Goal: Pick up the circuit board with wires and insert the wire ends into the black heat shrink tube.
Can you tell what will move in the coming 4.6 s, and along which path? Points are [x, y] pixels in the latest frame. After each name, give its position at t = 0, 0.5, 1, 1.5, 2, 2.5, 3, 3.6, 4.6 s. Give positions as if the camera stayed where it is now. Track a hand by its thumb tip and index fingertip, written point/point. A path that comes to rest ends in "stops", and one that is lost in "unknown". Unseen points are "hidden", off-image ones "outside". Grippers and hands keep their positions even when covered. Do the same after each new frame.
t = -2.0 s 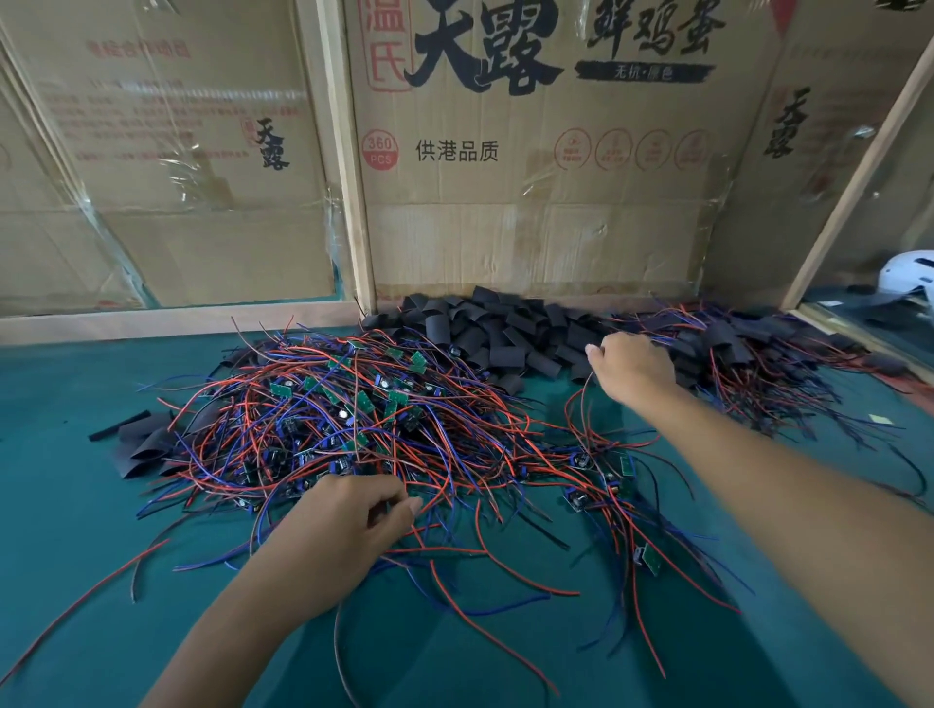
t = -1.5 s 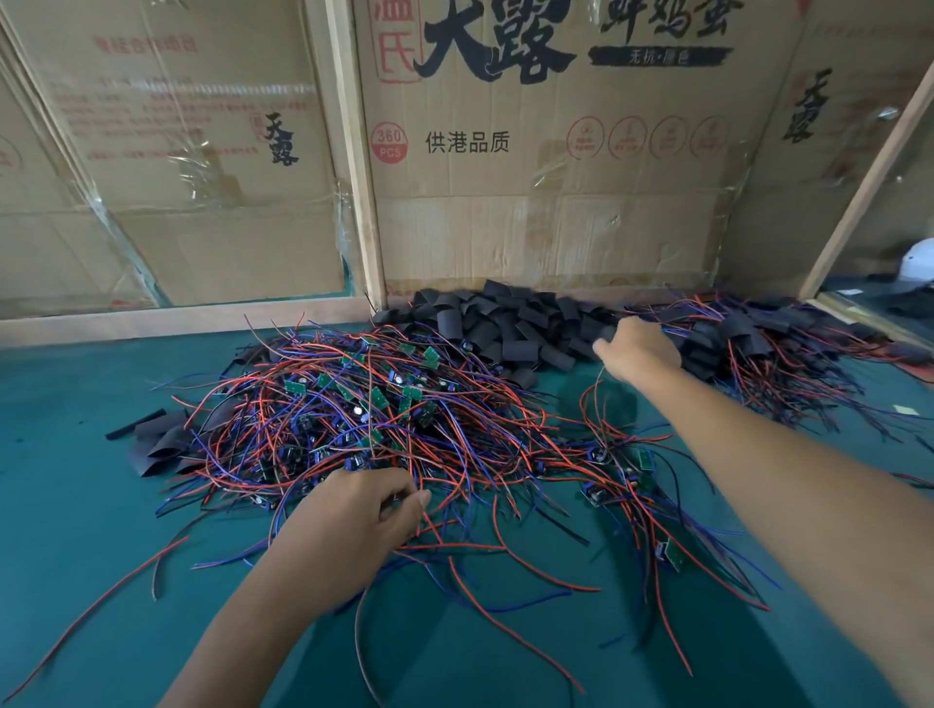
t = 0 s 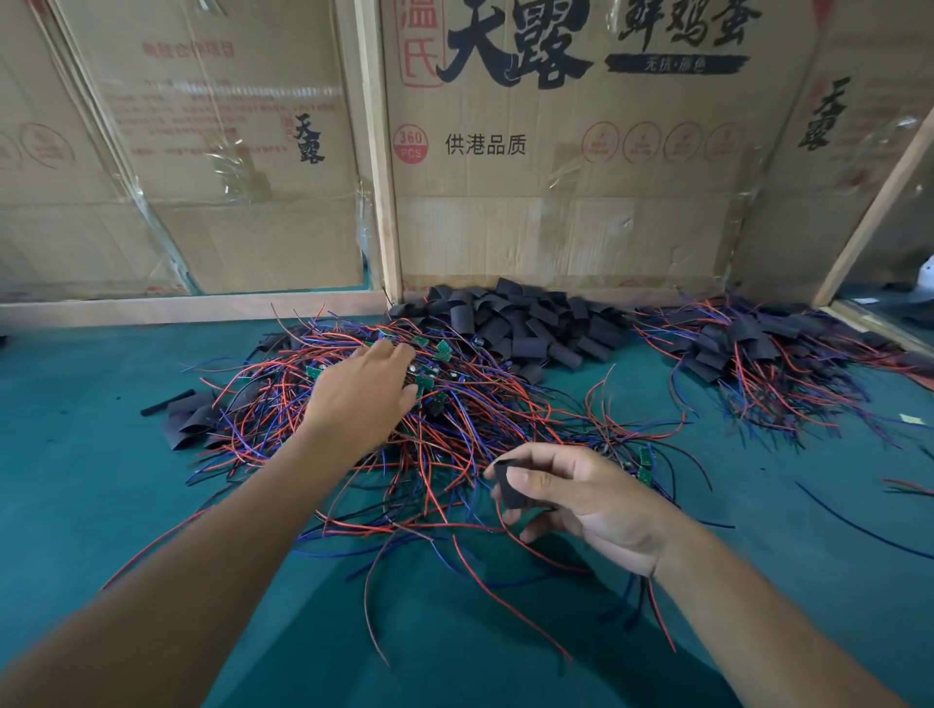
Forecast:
black heat shrink tube: [515, 485] [514, 478] [517, 472] [521, 457] [531, 426] [489, 503] [499, 511] [493, 545] [513, 480]
small circuit board with wires: hidden [413, 334] [461, 281] [366, 378] [344, 387] [399, 407] [367, 421] hidden hidden
left hand: [415, 372]/[408, 352] [432, 331]/[423, 327] [444, 285]/[479, 263] [383, 379]/[376, 360] [359, 386]/[364, 371] [428, 417]/[419, 393] [395, 421]/[384, 425] [492, 474]/[482, 504] [474, 467]/[458, 495]
right hand: [507, 477]/[487, 478] [508, 463]/[486, 476] [513, 454]/[490, 468] [520, 454]/[502, 444] [529, 433]/[519, 418] [478, 521]/[462, 493] [480, 529]/[482, 513] [476, 569]/[468, 532] [494, 500]/[492, 465]

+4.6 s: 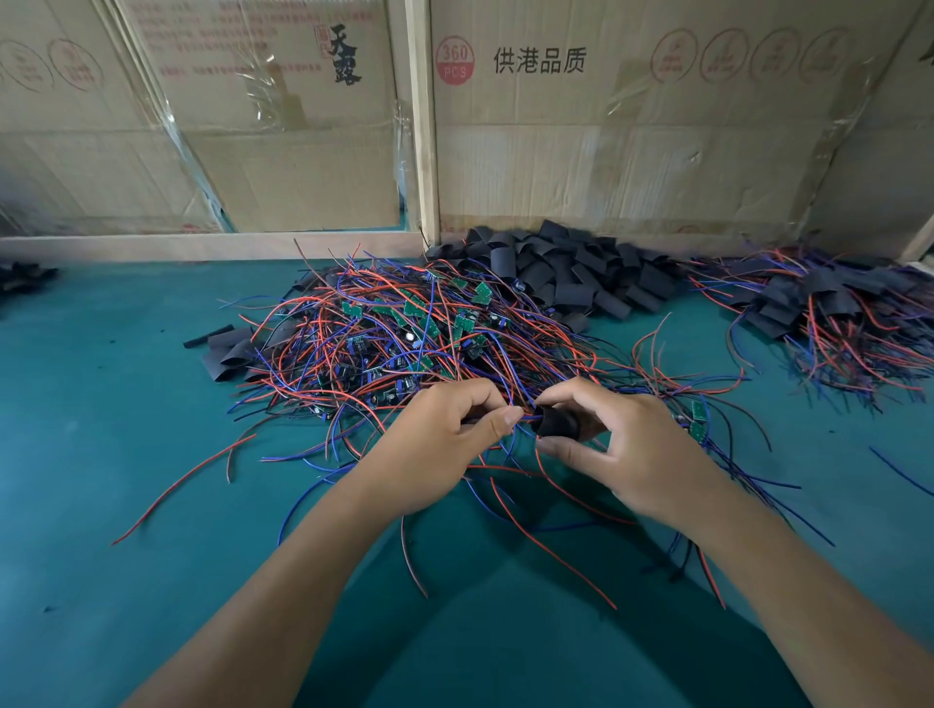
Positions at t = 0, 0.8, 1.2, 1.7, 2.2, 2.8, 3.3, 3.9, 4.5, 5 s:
black heat shrink tube: [558, 425] [528, 458] [535, 448] [540, 438] [547, 429] [546, 430] [545, 430] [551, 437] [550, 431] [545, 448]
small circuit board with wires: hidden hidden hidden [493, 428] [504, 424] [517, 422] [525, 426] [528, 432] [527, 426] [530, 444]
left hand: [517, 409]/[498, 437] [416, 449]/[412, 434] [429, 455]/[417, 445] [520, 436]/[496, 422] [512, 439]/[511, 420] [528, 436]/[513, 415] [515, 438]/[517, 419] [511, 432]/[516, 425] [498, 427]/[520, 427] [502, 440]/[528, 443]
right hand: [536, 444]/[536, 408] [502, 470]/[505, 444] [514, 465]/[516, 437] [523, 461]/[520, 426] [529, 446]/[526, 415] [527, 448]/[524, 409] [528, 445]/[523, 407] [533, 439]/[519, 414] [530, 436]/[518, 409] [530, 459]/[525, 432]

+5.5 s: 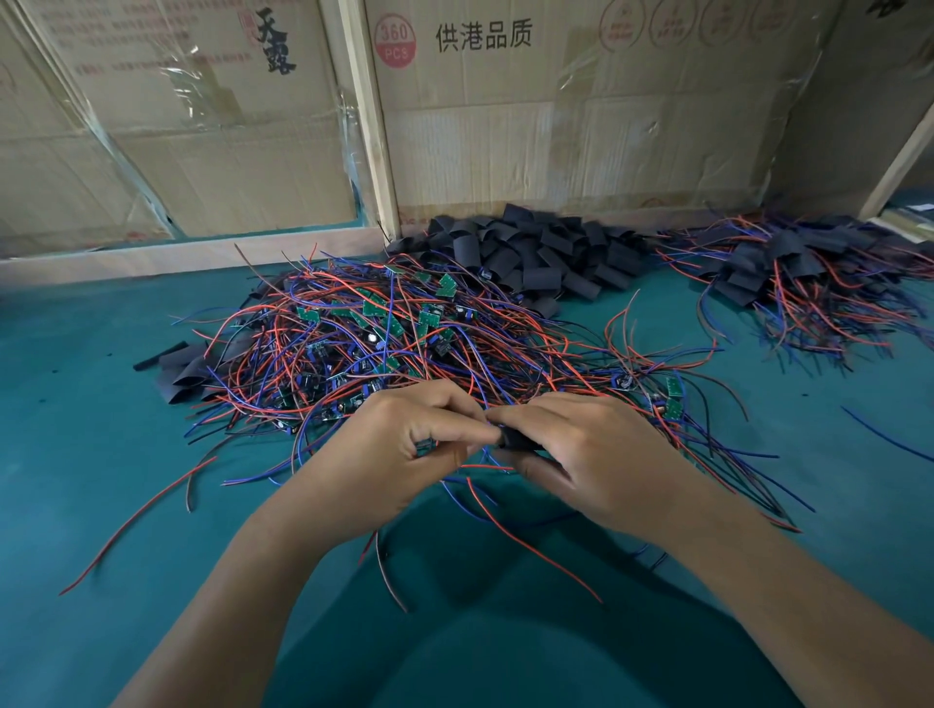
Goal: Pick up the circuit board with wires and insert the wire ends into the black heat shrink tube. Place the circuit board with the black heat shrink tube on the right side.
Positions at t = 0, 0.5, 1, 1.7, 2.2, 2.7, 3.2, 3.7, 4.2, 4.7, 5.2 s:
black heat shrink tube: [515, 439] [519, 418] [654, 249] hidden hidden hidden hidden hidden hidden hidden hidden
small circuit board with wires: [504, 436] [504, 418] [645, 249] hidden hidden hidden hidden hidden hidden hidden hidden
black heat shrink tube: hidden hidden hidden hidden hidden [501, 323] [508, 393] [523, 398] [533, 383] stops
small circuit board with wires: hidden hidden hidden hidden hidden hidden hidden hidden hidden [390, 255] [389, 137]
left hand: [474, 440]/[505, 440] [463, 432]/[492, 426] [423, 394]/[436, 373] [417, 385]/[432, 384] [417, 384]/[431, 384] [459, 407]/[434, 396] [492, 415]/[468, 399] [490, 422]/[479, 426] [414, 269]/[443, 265] [377, 267]/[426, 239] [381, 157]/[412, 114]
right hand: [503, 454]/[490, 415] [511, 429]/[512, 409] [644, 253]/[655, 248] [752, 249]/[760, 258] [527, 313]/[569, 299] [489, 313]/[518, 294] [471, 388]/[496, 388] [479, 402]/[479, 391] [523, 369]/[514, 359] [532, 373]/[522, 350] [539, 366]/[524, 346]

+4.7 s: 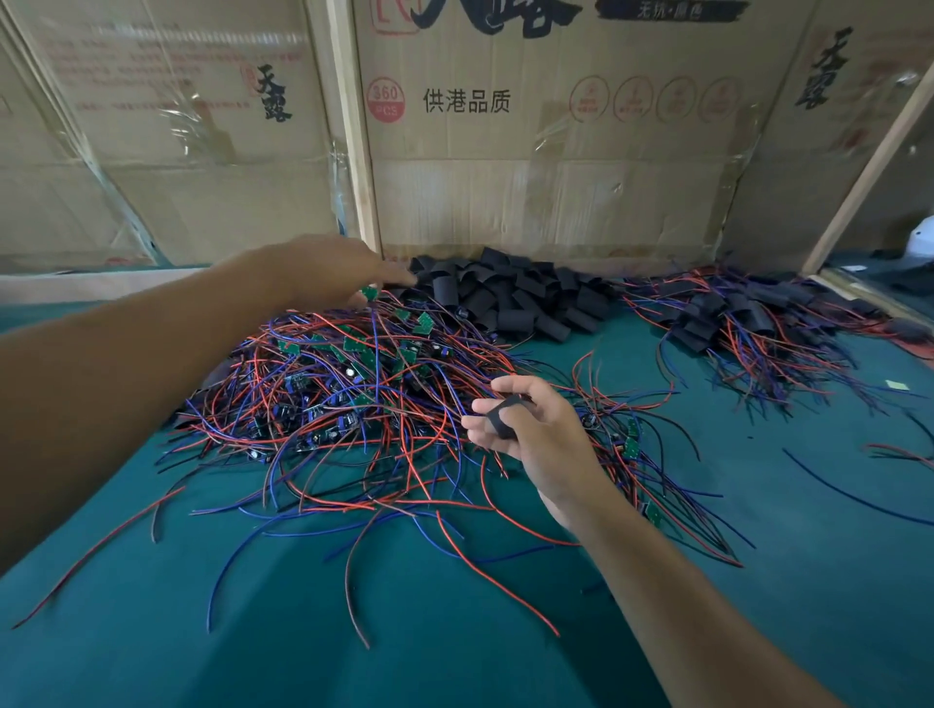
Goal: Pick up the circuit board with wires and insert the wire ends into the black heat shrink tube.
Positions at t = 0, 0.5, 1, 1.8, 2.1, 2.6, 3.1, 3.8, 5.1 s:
black heat shrink tube: [506, 418] [508, 419] [514, 393] [483, 407] [476, 409] [461, 415] [455, 451] [476, 461] [496, 418]
small circuit board with wires: [371, 293] [375, 192] [313, 299] [363, 386] [410, 401] [391, 393] [388, 389] hidden hidden
left hand: [358, 304]/[406, 279] [367, 210]/[397, 174] [314, 315]/[328, 309] [352, 381]/[395, 380] [400, 396]/[433, 427] [381, 383]/[412, 397] [389, 385]/[403, 409] [223, 356]/[232, 378] [434, 428]/[422, 465]
right hand: [501, 411]/[492, 389] [507, 404]/[494, 386] [520, 380]/[519, 350] [482, 404]/[469, 395] [423, 436]/[400, 453] [465, 412]/[442, 409] [450, 439]/[413, 447] [464, 456]/[443, 470] [483, 438]/[478, 407]

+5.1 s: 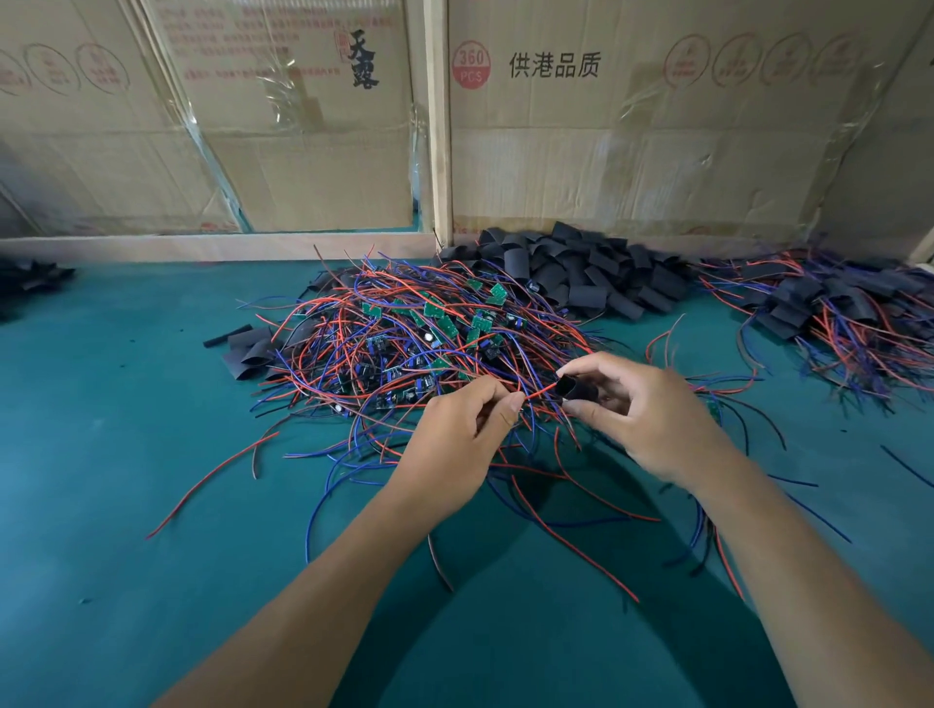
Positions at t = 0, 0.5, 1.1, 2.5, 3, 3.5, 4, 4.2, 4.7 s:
black heat shrink tube: [576, 390] [565, 390] [542, 419] [522, 412] [535, 405] [532, 390] [532, 391] [532, 392] [530, 401]
small circuit board with wires: hidden hidden hidden [494, 403] [512, 399] [515, 387] [515, 388] [515, 390] [515, 398]
left hand: [518, 394]/[505, 429] [514, 395]/[501, 431] [484, 371]/[493, 393] [497, 409]/[492, 400] [499, 409]/[505, 401] [496, 400]/[513, 393] [496, 398]/[513, 389] [497, 404]/[515, 396] [497, 407]/[516, 402]
right hand: [562, 409]/[558, 377] [552, 408]/[556, 379] [526, 435]/[528, 404] [504, 428]/[505, 398] [516, 421]/[517, 390] [517, 408]/[526, 367] [525, 403]/[535, 376] [524, 405]/[531, 376] [524, 414]/[523, 387]

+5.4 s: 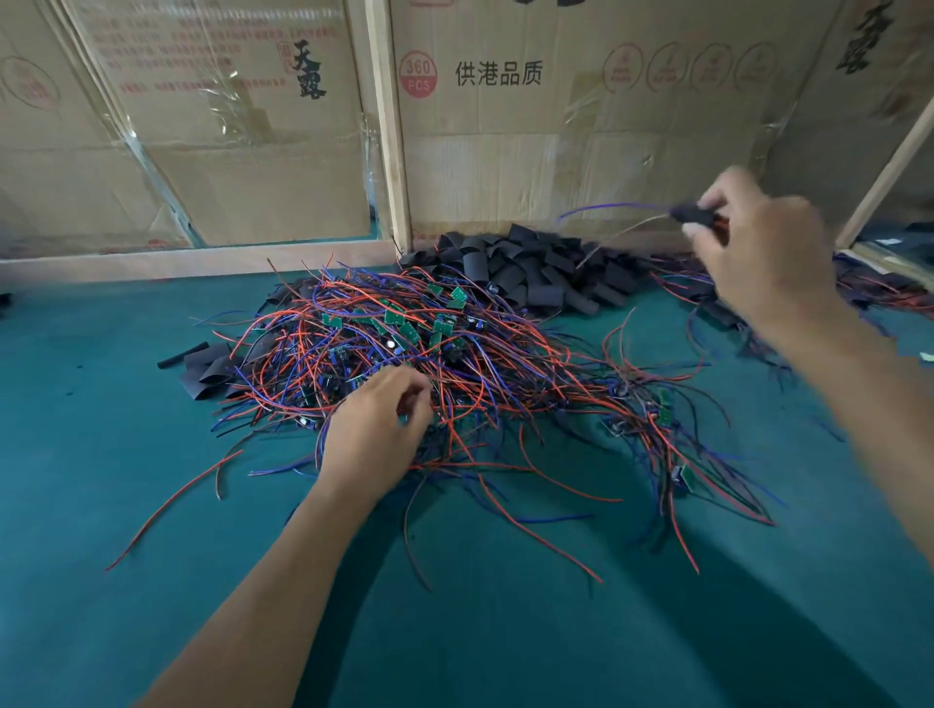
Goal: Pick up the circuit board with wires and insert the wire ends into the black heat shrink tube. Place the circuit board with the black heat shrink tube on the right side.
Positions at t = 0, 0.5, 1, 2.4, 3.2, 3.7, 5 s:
black heat shrink tube: hidden hidden hidden [496, 416] [518, 393] [526, 390] [538, 376]
left hand: [420, 395]/[429, 396] [413, 387]/[420, 389] [410, 390]/[418, 395] [522, 444]/[501, 381] [396, 337]/[412, 323] [400, 313]/[416, 286] [398, 358]/[387, 338]
right hand: [692, 225]/[713, 208] [790, 308]/[799, 304] [614, 290]/[622, 304] [500, 396]/[485, 397] [522, 375]/[494, 386] [531, 370]/[501, 382] [519, 389]/[530, 369]

